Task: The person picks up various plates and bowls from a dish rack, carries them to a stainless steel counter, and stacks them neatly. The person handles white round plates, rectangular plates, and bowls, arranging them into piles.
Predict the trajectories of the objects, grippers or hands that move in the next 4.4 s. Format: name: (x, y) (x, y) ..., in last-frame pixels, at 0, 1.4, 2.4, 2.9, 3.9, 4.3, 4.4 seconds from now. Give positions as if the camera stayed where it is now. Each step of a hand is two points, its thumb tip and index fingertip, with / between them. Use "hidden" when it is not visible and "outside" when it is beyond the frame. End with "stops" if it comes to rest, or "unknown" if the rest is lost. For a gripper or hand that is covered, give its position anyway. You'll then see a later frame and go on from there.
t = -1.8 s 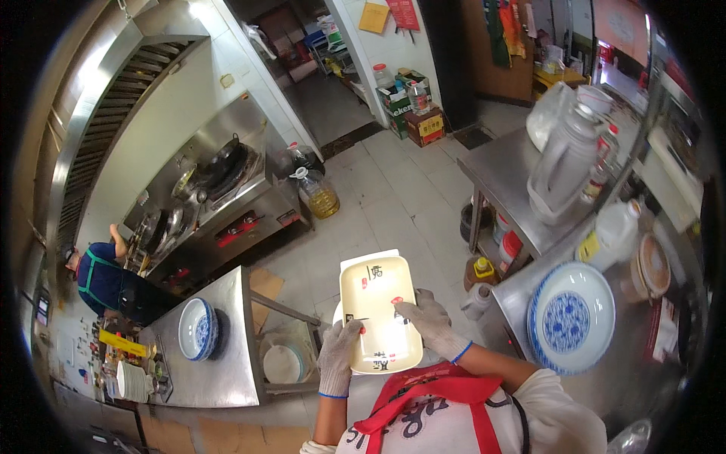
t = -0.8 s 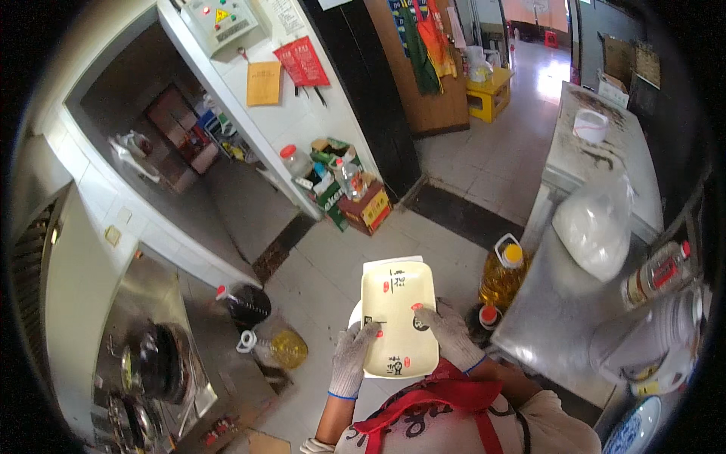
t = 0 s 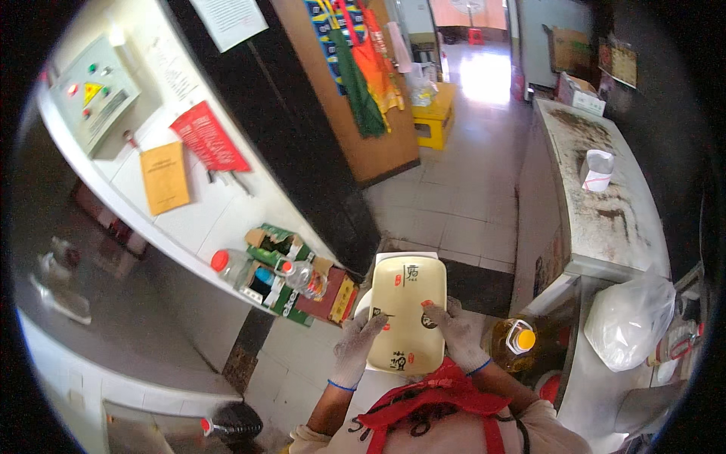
cream rectangular plate with Chinese characters: (406, 313) (470, 101) (484, 65) (489, 59) (480, 47) (476, 40) (475, 40)
white two-compartment rectangular plate: (406, 255) (478, 86) (487, 56) (490, 53) (481, 42) (475, 36) (474, 36)
left hand: (383, 319)/(387, 315) (458, 100)/(457, 102) (474, 65)/(476, 64) (481, 58)/(481, 61) (474, 45)/(474, 49) (472, 38)/(471, 41) (471, 37)/(470, 40)
right hand: (431, 314)/(432, 302) (480, 97)/(481, 103) (490, 63)/(490, 69) (493, 58)/(494, 61) (483, 46)/(484, 47) (479, 41)/(479, 41) (478, 41)/(478, 41)

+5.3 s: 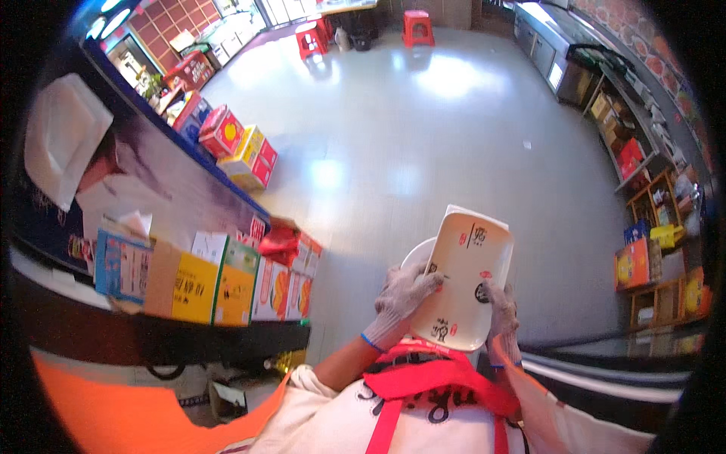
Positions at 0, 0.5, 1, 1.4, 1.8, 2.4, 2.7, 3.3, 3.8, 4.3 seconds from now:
cream rectangular plate with Chinese characters: (463, 280) (489, 155) (499, 153) (501, 144) (505, 139) (569, 124) (590, 117) (622, 123) (630, 139) (636, 146)
white two-compartment rectangular plate: (478, 213) (500, 115) (526, 127) (529, 117) (538, 120) (593, 118) (608, 111) (636, 124) (643, 140) (648, 149)
white round plates: (421, 255) (475, 81) (502, 71) (503, 61) (499, 58) (578, 63) (603, 65) (631, 82) (643, 105) (650, 115)
left hand: (437, 276)/(428, 271) (473, 143)/(468, 151) (482, 138)/(481, 144) (484, 123)/(486, 133) (488, 122)/(492, 131) (557, 108)/(555, 119) (580, 101)/(578, 110) (615, 110)/(614, 118) (624, 130)/(622, 135) (631, 139)/(628, 144)
right hand: (489, 279)/(485, 271) (508, 163)/(509, 166) (516, 161)/(517, 173) (518, 149)/(520, 160) (522, 146)/(523, 163) (583, 127)/(578, 140) (602, 121)/(601, 133) (630, 129)/(626, 136) (637, 140)/(636, 148) (643, 148)/(642, 154)

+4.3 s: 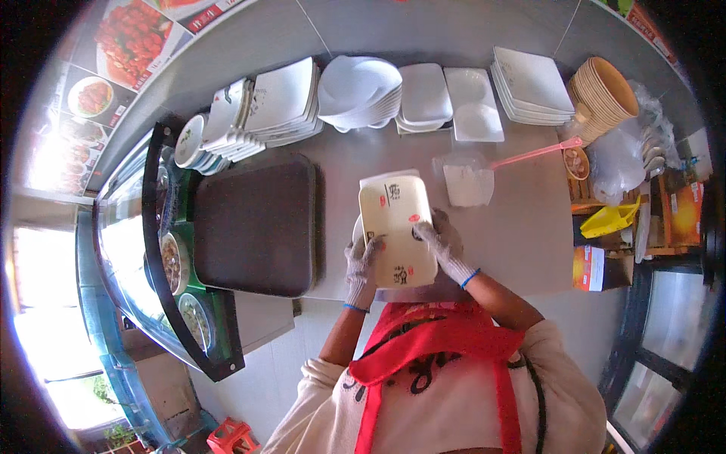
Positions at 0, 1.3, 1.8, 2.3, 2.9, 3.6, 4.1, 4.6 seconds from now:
cream rectangular plate with Chinese characters: (397, 230) (398, 236) (388, 236) (382, 236) (400, 220) (357, 241) (376, 230) hidden
white two-compartment rectangular plate: (389, 176) (389, 179) (399, 181) (406, 188) (431, 189) (474, 134) (447, 179) (396, 205)
white round plates: (358, 230) (425, 227) stops
left hand: (377, 242)/(376, 236) (376, 248)/(365, 241) (364, 246)/(361, 245) (358, 245)/(359, 249) (374, 233)/(376, 234) (332, 254)/(335, 252) (354, 238)/(348, 234) (372, 230)/(381, 218)
right hand: (417, 227)/(418, 217) (434, 254)/(443, 245) (432, 248)/(432, 243) (424, 259)/(426, 237) (437, 248)/(446, 220) (497, 164)/(500, 139) (482, 216)/(484, 188) (441, 237)/(437, 202)

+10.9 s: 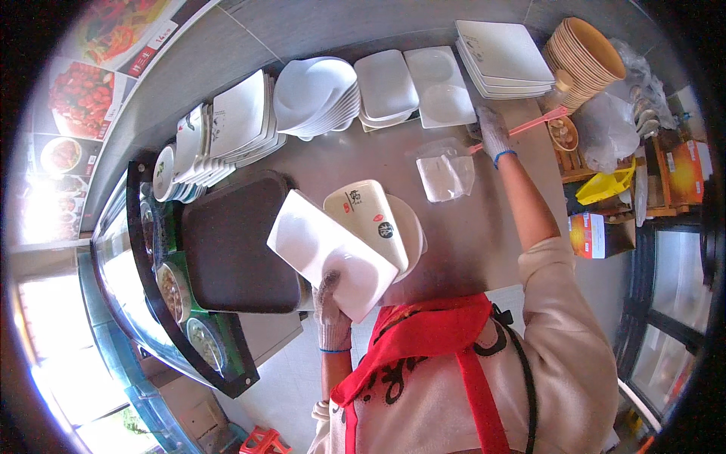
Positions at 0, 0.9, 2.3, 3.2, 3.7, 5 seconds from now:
white two-compartment rectangular plate: (331, 254) (333, 253) (334, 256) (348, 241) (410, 183) (446, 87)
left hand: (337, 277)/(334, 260) (339, 275)/(337, 259) (340, 278)/(336, 262) (350, 267)/(346, 249) (403, 203)/(399, 193) (313, 279)/(316, 264)
right hand: (476, 108)/(472, 115) (471, 108)/(467, 105) (467, 126)/(467, 110) (485, 136)/(479, 142) (446, 223)/(449, 209) (465, 107)/(466, 111)

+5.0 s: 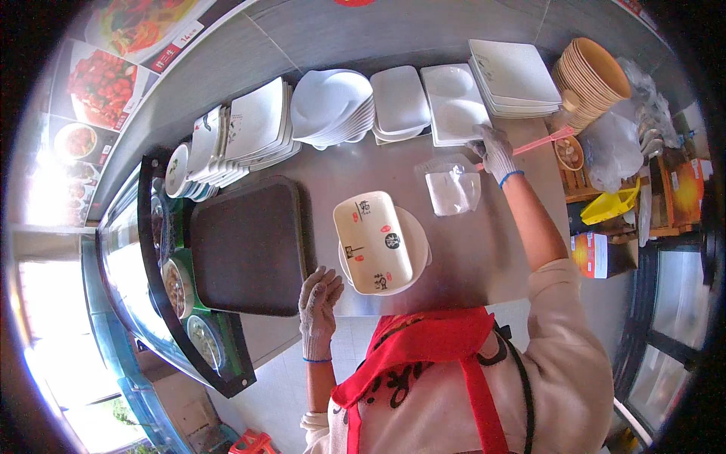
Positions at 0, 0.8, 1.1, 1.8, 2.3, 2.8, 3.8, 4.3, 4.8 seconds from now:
cream rectangular plate with Chinese characters: (373, 242) (373, 242) (367, 249) (376, 241) (414, 125) (393, 111) stops
white round plates: (406, 246) (406, 246) (406, 246) (406, 246) (406, 246) (406, 246) (386, 242) (379, 194) (336, 92)
left hand: (318, 284)/(322, 270) (324, 281)/(326, 270) (347, 278)/(343, 268) (348, 275)/(353, 267) (335, 283)/(340, 274) (338, 283)/(341, 275) (357, 273)/(361, 265) (324, 274)/(328, 257) (315, 307)/(317, 293)
right hand: (474, 124)/(474, 129) (470, 157)/(472, 156) (407, 266)/(414, 256) (423, 246)/(420, 228) (446, 134)/(448, 129) (426, 194)/(429, 187) (424, 242)/(424, 231) (424, 191)/(421, 184) (363, 74)/(367, 78)

